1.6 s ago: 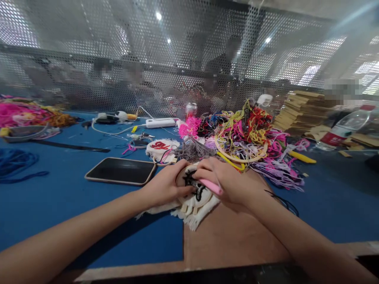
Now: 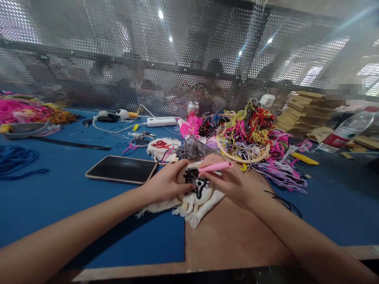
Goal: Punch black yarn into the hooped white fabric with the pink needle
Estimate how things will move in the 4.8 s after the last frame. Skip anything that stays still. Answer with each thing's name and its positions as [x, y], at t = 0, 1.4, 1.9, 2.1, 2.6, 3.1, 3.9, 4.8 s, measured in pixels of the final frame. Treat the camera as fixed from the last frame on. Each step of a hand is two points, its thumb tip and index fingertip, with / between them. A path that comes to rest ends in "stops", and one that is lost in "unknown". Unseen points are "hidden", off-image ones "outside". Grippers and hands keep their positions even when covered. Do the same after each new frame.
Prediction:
pink punch needle: [215, 167] [222, 157] [225, 153] [220, 158] [207, 166] [223, 155] [209, 173] [226, 154]
left hand: [197, 186]/[193, 175] [198, 186]/[198, 168] [197, 187]/[198, 169] [197, 187]/[197, 170] [198, 187]/[197, 171] [198, 187]/[200, 169] [196, 187]/[200, 165] [197, 188]/[202, 166]
right hand: [203, 175]/[199, 174] [206, 168]/[206, 170] [209, 165]/[208, 168] [205, 170]/[206, 170] [201, 173]/[201, 172] [208, 165]/[207, 166] [201, 175]/[197, 172] [209, 165]/[209, 165]

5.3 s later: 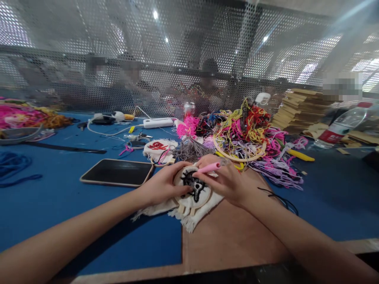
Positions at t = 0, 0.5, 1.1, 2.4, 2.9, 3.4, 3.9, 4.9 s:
pink punch needle: [208, 169] [208, 162] [214, 155] [216, 146] [202, 154] [197, 159] [193, 164] [187, 162]
hooped white fabric with black cat design: [193, 188] [193, 188] [195, 191] [194, 194] [194, 205] stops
red and yellow scissors: [230, 160] [230, 160] [230, 160] [230, 160] [230, 160] [230, 160] [230, 160] [218, 159]
left hand: [193, 189]/[198, 168] [194, 192]/[197, 166] [190, 171]/[199, 169] [190, 170]/[196, 176] [189, 182]/[191, 186] [187, 178]/[191, 177] [191, 175]/[199, 169] [194, 168]/[196, 164]
right hand: [198, 176]/[200, 176] [197, 172]/[198, 173] [203, 167]/[201, 168] [207, 161]/[205, 159] [197, 172]/[198, 170] [194, 176]/[195, 172] [192, 180]/[194, 175] [225, 157]/[228, 158]

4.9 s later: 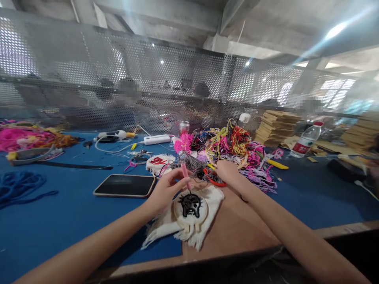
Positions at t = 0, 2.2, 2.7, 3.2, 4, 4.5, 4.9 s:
red and yellow scissors: [210, 170] hidden hidden [241, 195] [234, 197] [227, 198] [224, 197]
left hand: [191, 178]/[192, 176] [187, 177]/[189, 176] [187, 177]/[189, 174] [187, 177]/[189, 176] [184, 174]/[186, 174] stops

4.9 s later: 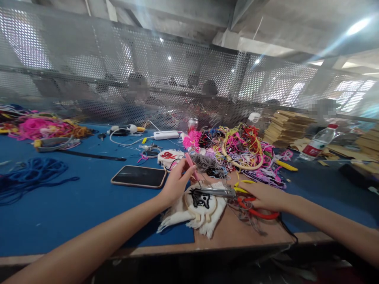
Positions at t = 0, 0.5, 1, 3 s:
pink punch needle: [191, 166] [187, 162] [180, 166] hidden
red and yellow scissors: [233, 192] [238, 188] [256, 162] [274, 140]
left hand: [196, 166]/[196, 168] [191, 161]/[191, 165] [184, 158]/[184, 164] unknown
right hand: [250, 202]/[242, 198] [253, 194]/[246, 188] [260, 171]/[263, 166] [280, 155]/[280, 142]

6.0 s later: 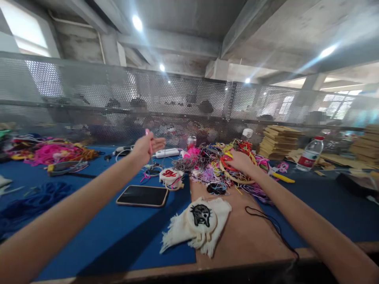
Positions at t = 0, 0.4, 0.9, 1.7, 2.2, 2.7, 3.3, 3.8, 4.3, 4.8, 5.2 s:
pink punch needle: hidden [179, 166] [197, 169] [214, 179] [227, 173] [225, 174] [224, 173] [224, 173] [223, 173] [225, 175] [223, 182]
hooped white fabric with black cat design: [201, 217] [201, 217] [201, 217] [204, 217] [206, 195] stops
red and yellow scissors: [226, 158] [231, 167] [239, 180] stops
right hand: [224, 160]/[229, 158] [225, 175]/[224, 174] [196, 178]/[196, 183] [211, 187]/[213, 192] [218, 179]/[218, 181] [219, 178]/[219, 181] [218, 179]/[218, 181] [215, 180]/[216, 183] [216, 178]/[217, 183] [216, 184]/[217, 185] [213, 190]/[213, 192]

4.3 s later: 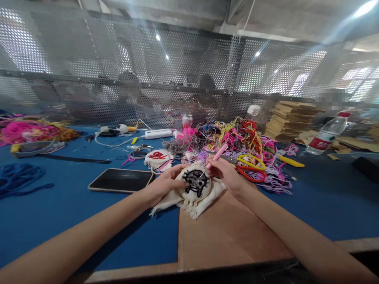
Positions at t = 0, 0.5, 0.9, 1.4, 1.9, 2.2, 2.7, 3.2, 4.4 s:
pink punch needle: [217, 155] [220, 158] [217, 166] [212, 174] [212, 187] [206, 189] [208, 190] [212, 176] [213, 173]
left hand: [190, 187]/[195, 168] [193, 198]/[197, 169] [197, 198]/[197, 170] [197, 198]/[197, 170] [196, 199]/[197, 169] [198, 201]/[200, 169] [194, 193]/[195, 171] stops
right hand: [208, 161]/[210, 167] [207, 169]/[208, 170] [203, 176]/[202, 178] [199, 180]/[200, 184] [199, 187]/[209, 192] [196, 190]/[201, 192] [200, 189]/[190, 189] [200, 181]/[197, 184] [201, 181]/[198, 184]

